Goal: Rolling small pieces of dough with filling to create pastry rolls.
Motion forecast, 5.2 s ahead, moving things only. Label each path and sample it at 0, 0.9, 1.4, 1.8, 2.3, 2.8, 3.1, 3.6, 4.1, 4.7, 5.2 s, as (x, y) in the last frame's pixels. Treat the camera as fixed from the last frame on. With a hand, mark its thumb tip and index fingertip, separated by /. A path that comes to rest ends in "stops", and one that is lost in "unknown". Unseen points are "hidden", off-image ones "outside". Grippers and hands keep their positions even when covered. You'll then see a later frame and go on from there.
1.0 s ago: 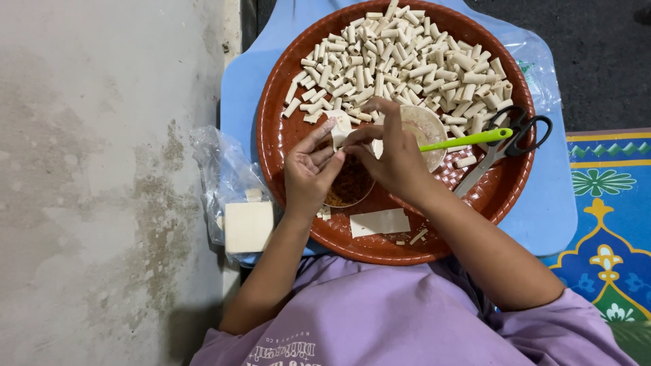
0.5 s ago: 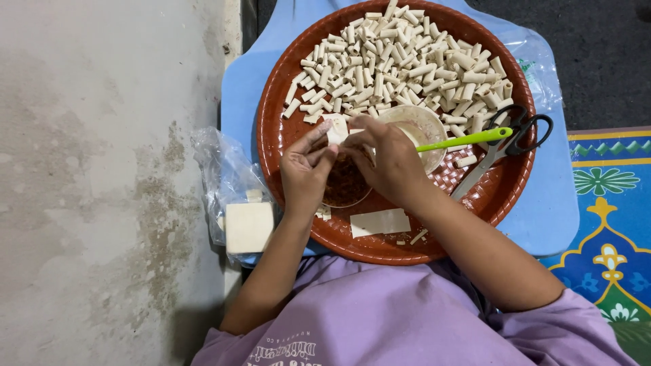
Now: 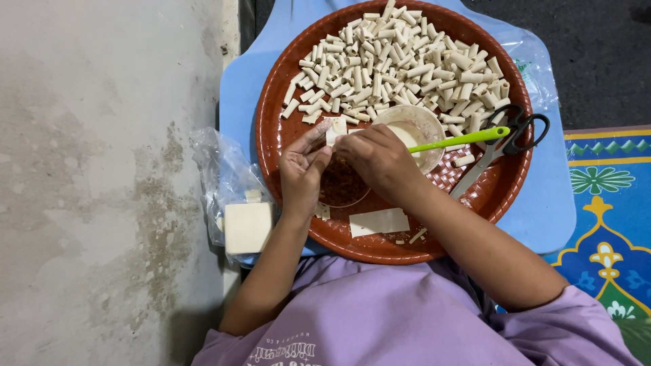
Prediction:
left hand: (328, 149)/(321, 126) (330, 142)/(323, 124) (334, 146)/(324, 123) (333, 144)/(324, 125) (336, 143)/(325, 125) (333, 143)/(322, 124) (334, 143)/(320, 121) (332, 140)/(309, 118) (336, 143)/(309, 118) (330, 140)/(300, 120) (337, 143)/(296, 122)
right hand: (343, 147)/(342, 135) (343, 149)/(340, 139) (347, 145)/(340, 135) (344, 147)/(340, 140) (346, 140)/(343, 132) (346, 140)/(342, 134) (348, 138)/(344, 132) (346, 139)/(345, 135) (347, 138)/(346, 126) (339, 150)/(379, 98) (356, 135)/(384, 89)

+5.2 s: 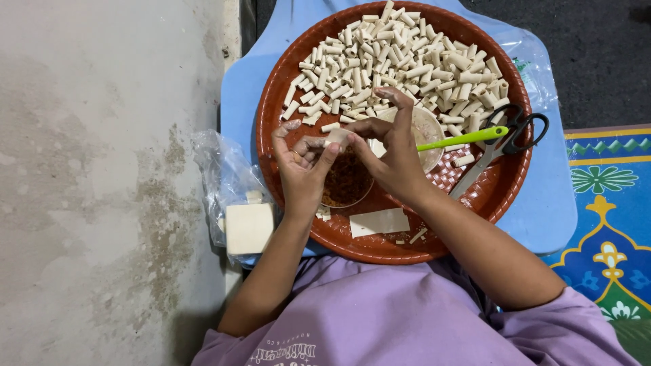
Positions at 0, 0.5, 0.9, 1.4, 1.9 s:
left hand: (336, 144)/(296, 123) (335, 142)/(322, 125) (329, 141)/(310, 119) (328, 141)/(300, 121) (326, 143)/(289, 123)
right hand: (355, 136)/(383, 90) (342, 149)/(363, 120) (348, 148)/(353, 125) (345, 146)/(345, 135) (371, 127)/(397, 93)

